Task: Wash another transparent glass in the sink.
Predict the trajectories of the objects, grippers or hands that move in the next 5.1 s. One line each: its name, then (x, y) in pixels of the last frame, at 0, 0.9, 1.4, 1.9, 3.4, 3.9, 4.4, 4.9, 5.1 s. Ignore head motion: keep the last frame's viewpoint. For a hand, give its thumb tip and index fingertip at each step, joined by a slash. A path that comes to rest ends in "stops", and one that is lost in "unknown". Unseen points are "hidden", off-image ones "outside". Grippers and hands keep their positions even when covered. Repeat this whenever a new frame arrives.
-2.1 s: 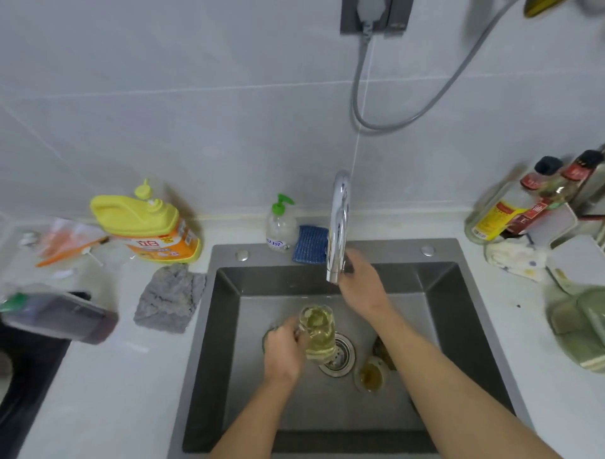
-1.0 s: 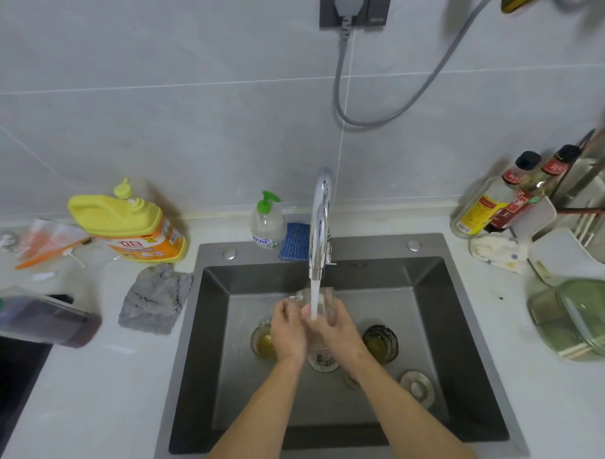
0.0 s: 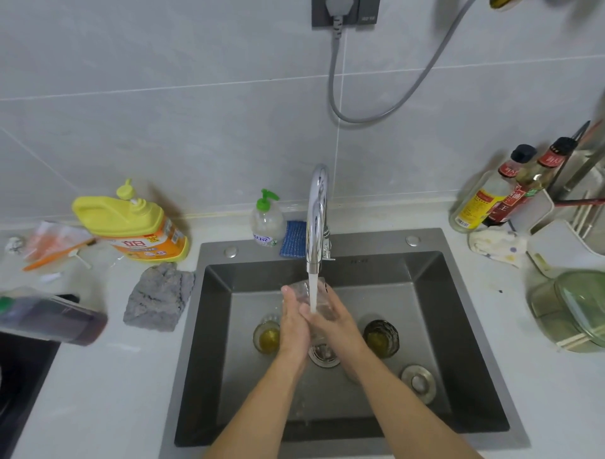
clear glass mug with handle: (311, 305) (313, 316) (314, 319) (318, 304) (307, 313) (307, 313) (308, 311) (314, 314) (317, 313)
left hand: (284, 285)/(315, 287) (300, 292)/(313, 305) (291, 303)/(320, 306) (303, 295)/(330, 297) (277, 297)/(304, 305) (290, 297)/(315, 308) (291, 291)/(304, 306) (302, 288)/(307, 292) (303, 288)/(311, 296)
right hand: (300, 306)/(316, 281) (330, 302)/(339, 296) (313, 294)/(322, 277) (328, 275)/(317, 289) (325, 294)/(321, 325) (302, 317)/(322, 327) (320, 328)/(320, 323) (307, 330)/(303, 331) (311, 330)/(298, 331)

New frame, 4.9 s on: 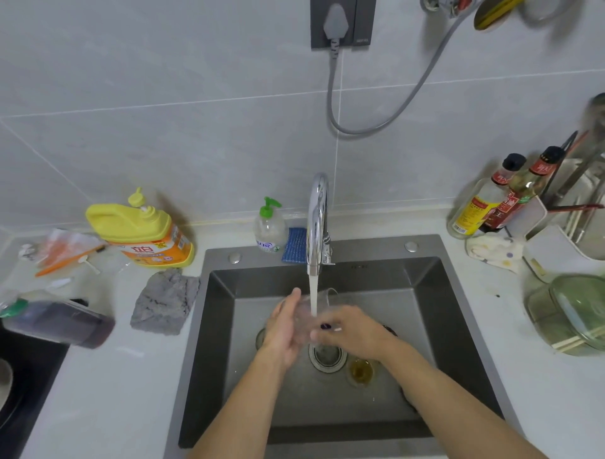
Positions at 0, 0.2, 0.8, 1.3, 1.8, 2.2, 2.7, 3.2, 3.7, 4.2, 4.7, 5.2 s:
clear glass mug with handle: (315, 317) (318, 316) (314, 315) (302, 314) (300, 322) (303, 312) (303, 318) (307, 321) (307, 328) (300, 320) (311, 317) (312, 323)
left hand: (304, 292)/(308, 296) (304, 291)/(312, 300) (299, 293)/(321, 305) (295, 301)/(309, 306) (296, 303)/(309, 315) (279, 290)/(310, 306) (286, 295)/(309, 315) (294, 297)/(311, 310) (291, 301)/(310, 316) (286, 305)/(305, 310) (282, 306)/(317, 312) (297, 315)/(320, 328)
right hand: (308, 331)/(304, 333) (312, 332)/(299, 333) (302, 313)/(302, 317) (307, 300)/(293, 318) (303, 327)/(296, 333) (300, 308)/(291, 319) (297, 336)/(295, 348) (302, 327)/(306, 339) (304, 313)/(312, 335) (314, 285)/(310, 318) (310, 310)/(308, 314) (302, 304)/(311, 298)

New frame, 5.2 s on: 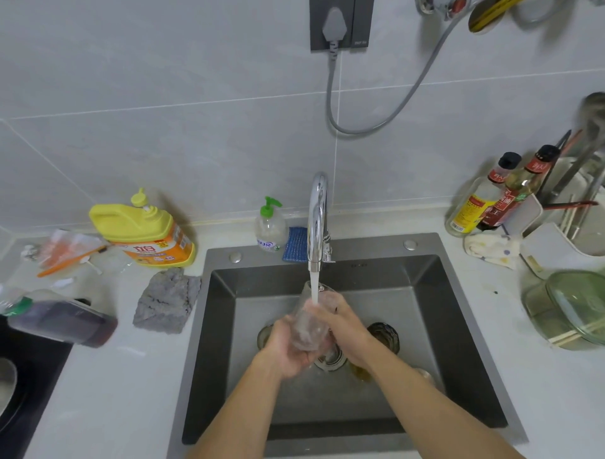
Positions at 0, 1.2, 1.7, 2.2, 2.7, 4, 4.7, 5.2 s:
clear glass mug with handle: (313, 320) (313, 309) (305, 318) (310, 317) (316, 325) (313, 304) (318, 309) (323, 320)
left hand: (298, 312)/(321, 325) (304, 296)/(325, 302) (302, 297)/(318, 310) (305, 292)/(315, 294) (304, 298)/(328, 311) (314, 302)/(315, 301) (340, 321)/(323, 289) (342, 316)/(323, 300)
right hand: (303, 301)/(311, 296) (320, 301)/(320, 291) (302, 291)/(301, 283) (320, 292)/(317, 303) (299, 295)/(318, 283) (326, 278)/(308, 290) (318, 300)/(322, 278) (320, 301)/(325, 299)

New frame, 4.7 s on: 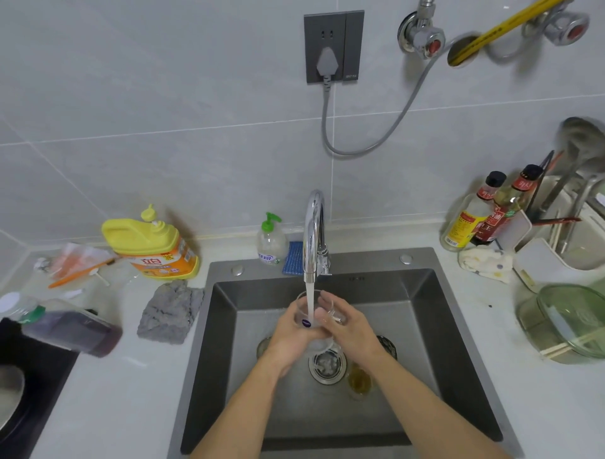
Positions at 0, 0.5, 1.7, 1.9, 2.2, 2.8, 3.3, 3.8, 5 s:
clear glass mug with handle: (315, 320) (319, 330) (315, 349) (316, 343) (309, 337) (310, 361) (296, 342) (303, 328) outside
left hand: (336, 331)/(320, 301) (337, 326)/(320, 311) (315, 325)/(321, 335) (329, 334)/(323, 333) (326, 347)/(318, 323) (317, 326)/(315, 354) (307, 319)/(297, 343) (318, 320)/(306, 311) outside
right hand: (314, 311)/(319, 290) (316, 311)/(321, 310) (326, 334)/(326, 320) (331, 323)/(329, 316) (322, 319)/(318, 314) (317, 329)/(319, 338) (322, 282)/(318, 275) (326, 302)/(325, 305) outside

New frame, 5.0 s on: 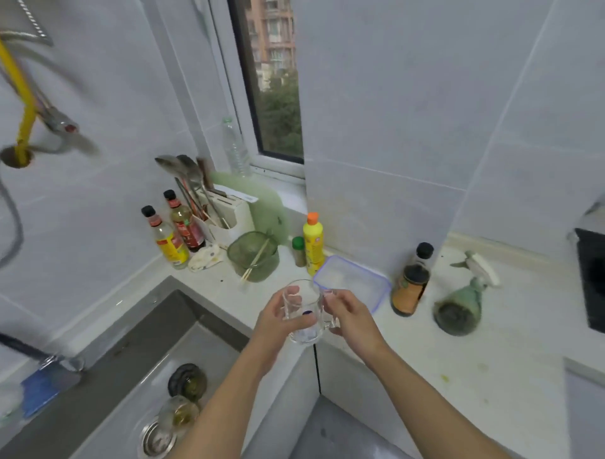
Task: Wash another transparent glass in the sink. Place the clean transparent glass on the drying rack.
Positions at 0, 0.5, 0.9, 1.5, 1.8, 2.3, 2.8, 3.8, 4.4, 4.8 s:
clear glass mug with handle: (304, 311) (473, 313) outside outside outside outside hidden outside outside outside
left hand: (317, 324)/(304, 294) (496, 327)/(487, 293) outside unknown
right hand: (328, 295)/(322, 299) (514, 307)/(502, 312) outside outside outside unknown

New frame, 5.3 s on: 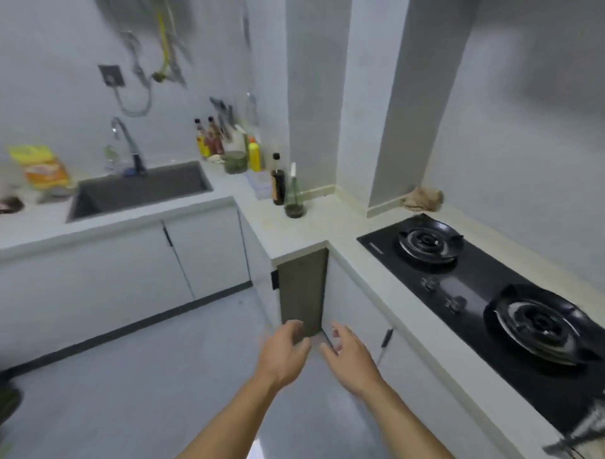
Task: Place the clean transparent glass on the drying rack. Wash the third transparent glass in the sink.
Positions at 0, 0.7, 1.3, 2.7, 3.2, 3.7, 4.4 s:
small clear glass tumbler: hidden hidden (159, 202) (159, 202) (159, 202) (160, 203) (129, 177)
left hand: (307, 339)/(301, 323) (111, 291)/(103, 279) (106, 215)/(97, 208) (135, 182)/(132, 180) (154, 199)/(151, 194) (155, 210)/(157, 203) (137, 182)/(128, 175)
right hand: (323, 342)/(331, 321) (143, 290)/(150, 271) (139, 215)/(140, 204) (159, 183)/(160, 177) (164, 201)/(163, 193) (158, 206)/(161, 198) (137, 162)/(133, 157)

